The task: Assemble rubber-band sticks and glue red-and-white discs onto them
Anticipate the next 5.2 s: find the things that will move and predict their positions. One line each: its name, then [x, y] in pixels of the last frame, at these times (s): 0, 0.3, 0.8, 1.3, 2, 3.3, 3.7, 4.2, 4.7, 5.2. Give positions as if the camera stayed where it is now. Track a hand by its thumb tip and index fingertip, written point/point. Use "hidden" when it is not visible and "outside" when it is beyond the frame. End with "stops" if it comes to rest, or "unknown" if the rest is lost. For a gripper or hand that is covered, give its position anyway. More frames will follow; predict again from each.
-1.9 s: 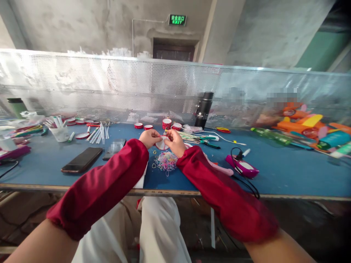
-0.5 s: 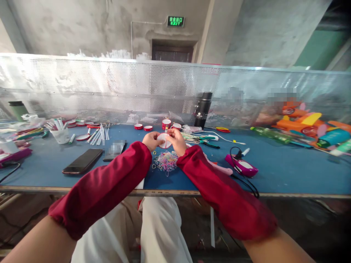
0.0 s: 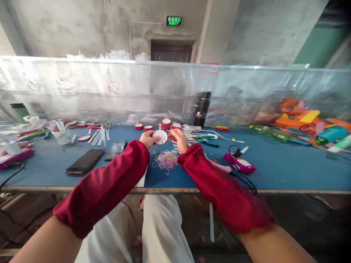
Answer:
left hand: [161, 139]/[159, 135] [159, 137]/[157, 134] [161, 138]/[158, 135] [161, 140]/[159, 136] [161, 139]/[159, 136] [161, 135]/[162, 133] [159, 135]/[161, 133] [158, 131]/[160, 135] [162, 134]/[161, 134] [163, 138]/[160, 135]
right hand: [171, 130]/[170, 133] [169, 132]/[169, 133] [165, 136]/[166, 137] stops

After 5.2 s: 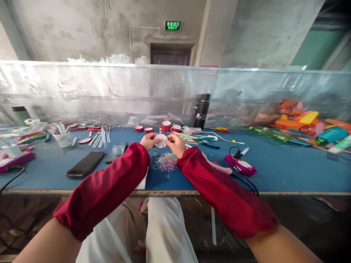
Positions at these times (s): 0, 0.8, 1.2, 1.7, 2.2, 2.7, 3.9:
red-rimmed white disc: [161, 141] [162, 144] [162, 145] [162, 145] [156, 148] [152, 151] [152, 151]
pink hot glue gun: [222, 169] [222, 169] [222, 169] [222, 169] [222, 169] [222, 169] [209, 165]
right hand: [166, 141]/[167, 141] [167, 135]/[167, 139] [167, 137]/[166, 139] [171, 135]/[171, 138] [171, 135]/[171, 139] [164, 140]/[166, 143] [214, 165]/[214, 163]

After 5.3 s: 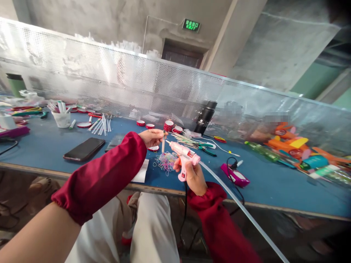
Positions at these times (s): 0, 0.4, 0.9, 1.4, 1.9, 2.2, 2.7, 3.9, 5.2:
right hand: [187, 161]/[176, 164] [187, 161]/[176, 166] [186, 161]/[177, 168] [185, 161]/[178, 169] [185, 161]/[178, 170] stops

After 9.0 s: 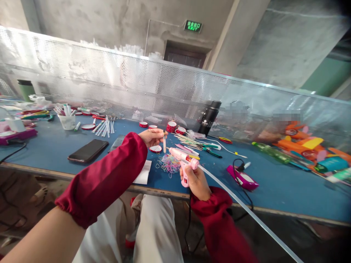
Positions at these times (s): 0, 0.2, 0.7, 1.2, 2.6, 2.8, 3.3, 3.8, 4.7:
pink hot glue gun: [184, 159] [185, 159] [185, 158] [185, 158] [184, 158] [184, 159] [183, 160] [216, 164] hidden
right hand: [186, 164]/[182, 176] [186, 165]/[182, 176] [187, 165]/[182, 175] [186, 165]/[182, 175] [187, 165]/[182, 176] [187, 165]/[182, 176] [186, 165]/[180, 177] [211, 173]/[217, 172] [174, 141]/[171, 144]

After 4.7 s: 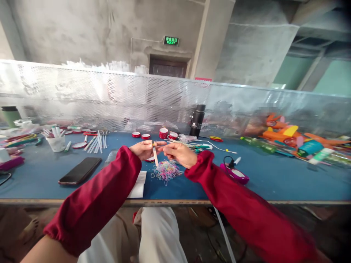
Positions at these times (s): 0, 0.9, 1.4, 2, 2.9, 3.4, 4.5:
red-rimmed white disc: [150, 158] [151, 157] [151, 153] [156, 154] [164, 156] [166, 159] [167, 157]
pale stick with rubber band: [155, 155] [173, 148] [172, 148] [170, 148] [172, 148] [170, 155] [169, 154]
left hand: [153, 147]/[155, 146] [152, 155]/[149, 153] [152, 150]/[149, 148] [155, 152]/[157, 150] [165, 152]/[162, 153] stops
right hand: [163, 149]/[161, 152] [174, 143]/[172, 145] [173, 144]/[172, 145] [172, 143]/[171, 146] [174, 144]/[175, 145] [173, 144]/[174, 145] [171, 146]/[171, 147]

